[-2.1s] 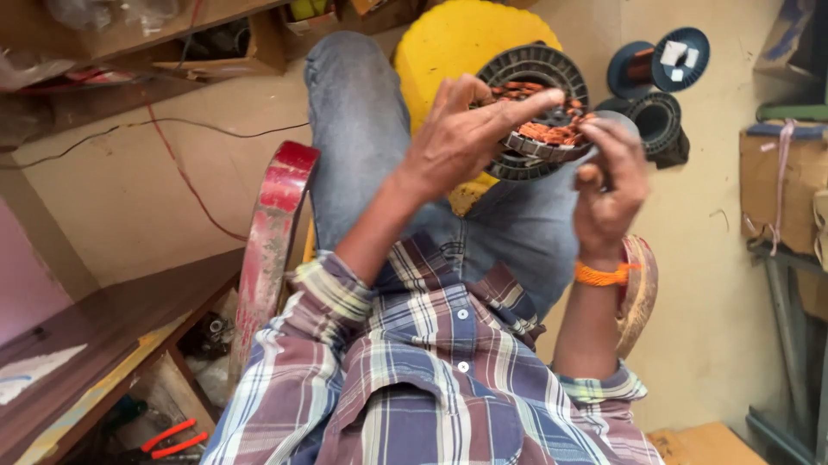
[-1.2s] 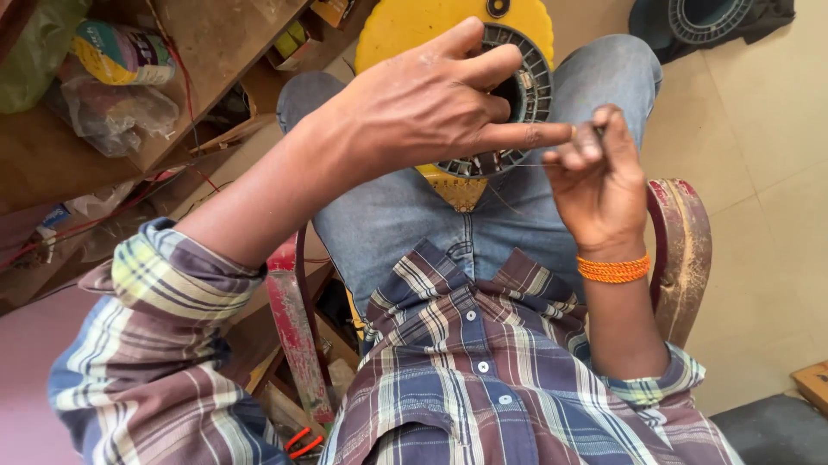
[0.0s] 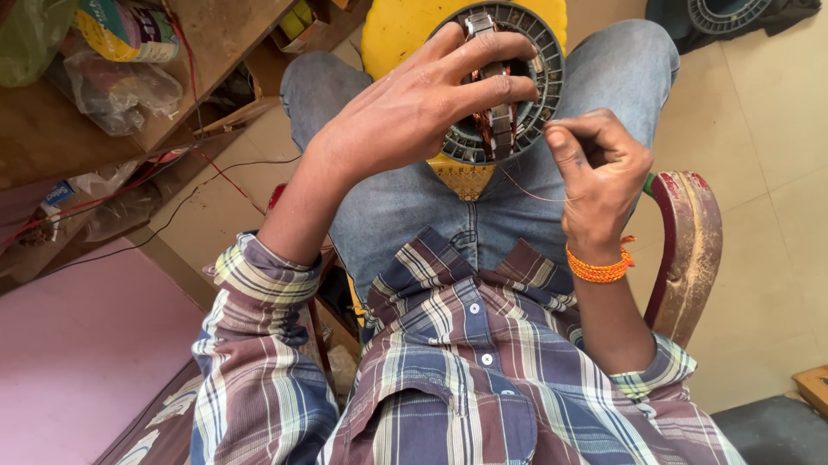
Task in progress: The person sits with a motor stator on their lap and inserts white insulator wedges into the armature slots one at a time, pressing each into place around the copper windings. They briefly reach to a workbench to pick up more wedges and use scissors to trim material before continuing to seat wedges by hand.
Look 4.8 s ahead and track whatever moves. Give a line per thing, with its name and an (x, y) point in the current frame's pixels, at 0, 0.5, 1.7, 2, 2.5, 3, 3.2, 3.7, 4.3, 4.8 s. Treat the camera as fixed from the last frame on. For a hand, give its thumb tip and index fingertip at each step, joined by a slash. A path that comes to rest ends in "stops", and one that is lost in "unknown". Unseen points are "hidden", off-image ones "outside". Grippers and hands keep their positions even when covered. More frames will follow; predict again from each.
motor stator with copper windings: (492, 85) (483, 75) (470, 84) (474, 86) (475, 92) (476, 88) (476, 86) (476, 82) (477, 74) (478, 71)
thin copper wire strand: (533, 194) (513, 184) (504, 197) (510, 194) (526, 141) (528, 139) (524, 138) (507, 131) (528, 145) (512, 134)
left hand: (467, 110)/(524, 93) (520, 160)/(514, 95) (493, 125)/(491, 111) (486, 111)/(484, 101) (488, 118)/(483, 50) (488, 118)/(491, 53) (486, 119)/(495, 67) (488, 119)/(492, 64) (505, 163)/(512, 102) (504, 140)/(501, 118)
right hand: (549, 128)/(554, 128) (537, 114)/(538, 114) (498, 132)/(508, 126) (538, 123)/(537, 122) (540, 145)/(558, 146) (538, 141)/(555, 142) (533, 139)/(550, 139) (513, 130)/(529, 124) (533, 144)/(550, 138) (510, 138)/(527, 125)

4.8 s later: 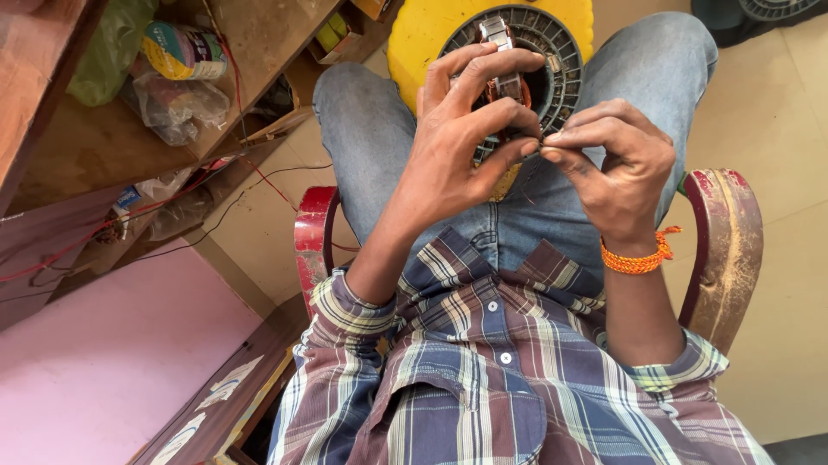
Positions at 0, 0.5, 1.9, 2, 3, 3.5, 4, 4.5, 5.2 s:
thin copper wire strand: (541, 145) (541, 199) (538, 194) (538, 194) (543, 196) (542, 191) (545, 193) (549, 190) (547, 145)
left hand: (532, 150)/(528, 130) (508, 151)/(516, 116) (508, 162)/(508, 73) (506, 162)/(506, 74) (505, 168)/(519, 83) (510, 171)/(541, 112) (516, 169)/(525, 91) (518, 170)/(539, 87) (541, 155)/(544, 128)
right hand: (540, 148)/(557, 135) (628, 125)/(631, 139) (568, 136)/(566, 145) (565, 136)/(564, 145) (547, 149)/(550, 152) (556, 140)/(567, 125) (547, 134)/(558, 134) (566, 128)/(572, 131) (553, 135)/(559, 133)

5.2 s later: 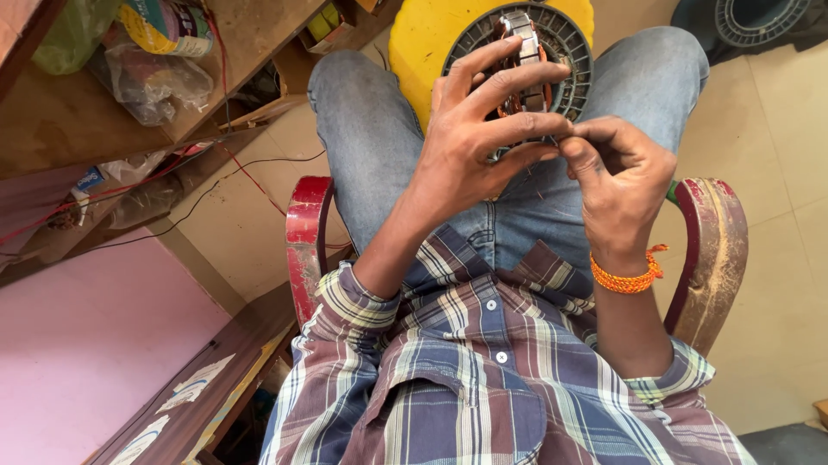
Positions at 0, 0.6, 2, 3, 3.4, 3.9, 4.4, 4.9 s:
thin copper wire strand: (559, 145) (545, 195) (552, 196) (550, 193) (549, 194) (545, 191) (494, 129) (483, 121)
left hand: (554, 154)/(560, 127) (532, 147)/(535, 131) (522, 160)/(523, 84) (524, 160)/(525, 89) (528, 159)/(498, 92) (507, 142)/(499, 128) (465, 111)/(461, 106) (435, 96)/(426, 95)
right hand: (566, 136)/(569, 134) (591, 133)/(596, 138) (563, 138)/(576, 136) (554, 134)/(562, 135) (543, 133)/(556, 134) (542, 134)/(559, 133) (549, 136)/(563, 135) (558, 116)/(571, 115)

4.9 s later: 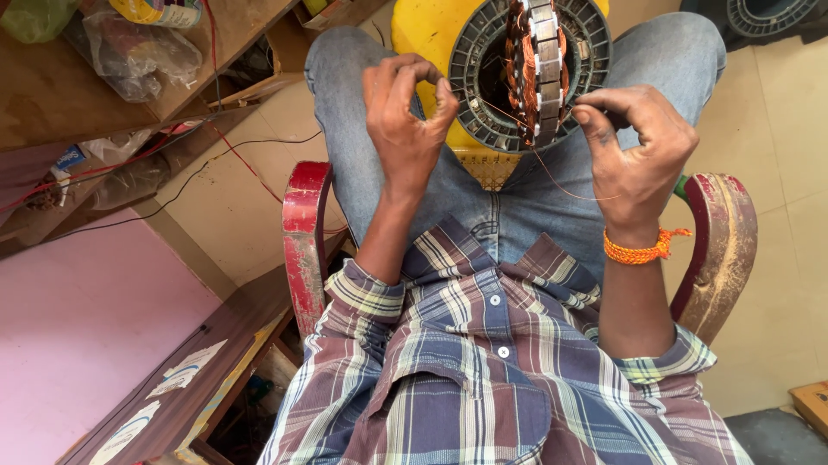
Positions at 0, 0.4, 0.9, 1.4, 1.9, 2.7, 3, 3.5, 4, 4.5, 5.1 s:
motor stator with copper windings: (538, 71) (538, 72) (533, 72) (529, 74) (520, 77) (541, 63) (549, 68) (574, 63) (563, 36) (530, 72) (530, 72)
thin copper wire strand: (494, 108) (488, 113) (553, 189) (554, 194) (548, 195) (534, 190) (558, 160) (524, 143) (467, 114) (517, 140) (568, 166)
left hand: (443, 80)/(435, 79) (435, 84)/(426, 81) (409, 89)/(402, 72) (503, 144)/(507, 107) (480, 127)/(497, 117) (472, 128)/(503, 101) (478, 100)/(519, 75) (492, 52)/(531, 16) (509, 161)/(550, 96) (482, 145)/(522, 85) (523, 153)/(592, 116)
right hand: (575, 105)/(588, 104) (568, 95)/(579, 94) (553, 96)/(563, 98) (578, 117)/(566, 109) (551, 122)/(552, 118) (535, 91)/(568, 16) (564, 64)/outside (591, 73)/outside (621, 33)/outside (658, 82)/(672, 53) (596, 187)/(613, 169)

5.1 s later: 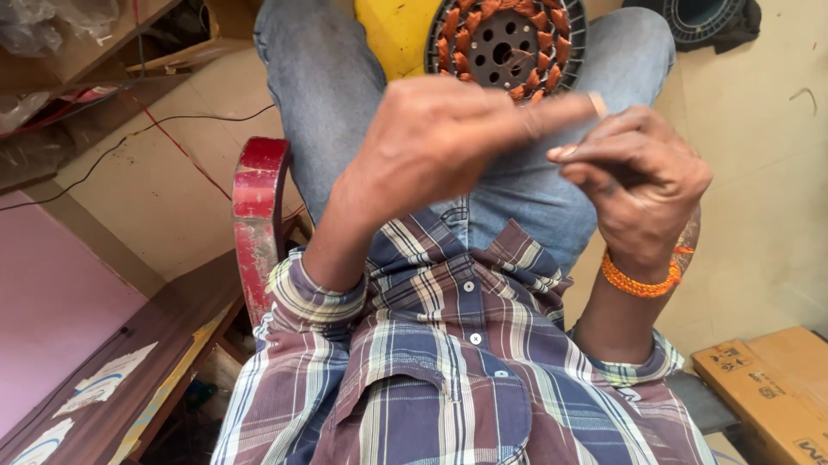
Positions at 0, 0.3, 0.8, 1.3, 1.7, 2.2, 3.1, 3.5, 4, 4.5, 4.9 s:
thin copper wire strand: (543, 145) (541, 147) (538, 149) (528, 163) (540, 154) (540, 157) (546, 174) (553, 165) (546, 170) (553, 169) (554, 166)
left hand: (501, 130)/(578, 92) (512, 132)/(536, 88) (528, 123)/(527, 104) (527, 123)/(535, 102) (527, 123)/(537, 107) (524, 126)/(544, 101) (533, 123)/(535, 95) (528, 121)/(544, 89) (512, 124)/(546, 96) (526, 125)/(544, 102) (525, 121)/(542, 107)
right hand: (567, 166)/(581, 150) (621, 179)/(611, 183) (580, 154)/(597, 152) (558, 144)/(571, 150) (587, 134)/(588, 151) (582, 122)/(582, 141) (579, 125)/(585, 139) (586, 110)/(592, 126) (578, 110)/(586, 125) stops

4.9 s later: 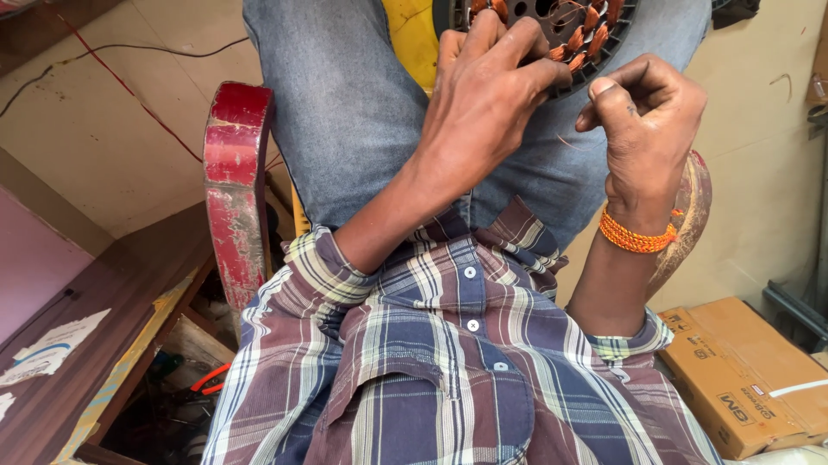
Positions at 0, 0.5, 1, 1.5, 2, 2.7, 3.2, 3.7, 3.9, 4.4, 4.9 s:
thin copper wire strand: (564, 141) (563, 136) (563, 132) hidden hidden (538, 128) hidden hidden hidden (556, 145) (551, 146)
left hand: (543, 87)/(566, 73) (547, 91)/(568, 79) (551, 88)/(559, 86) (545, 86)/(549, 87) (551, 81)/(553, 69) (544, 85)/(542, 76) (541, 95)/(542, 87) (549, 88)/(551, 77) (554, 88)/(552, 78) (550, 92)/(553, 86) (549, 93)/(555, 86)
right hand: (601, 84)/(602, 99) (594, 82)/(593, 95) (586, 84)/(585, 92) (563, 182)/(580, 132) (591, 123)/(626, 68) (530, 205)/(527, 149) (547, 174)/(555, 116) (594, 125)/(634, 64) (593, 122)/(632, 60) (565, 205)/(554, 161) (559, 219)/(547, 170)

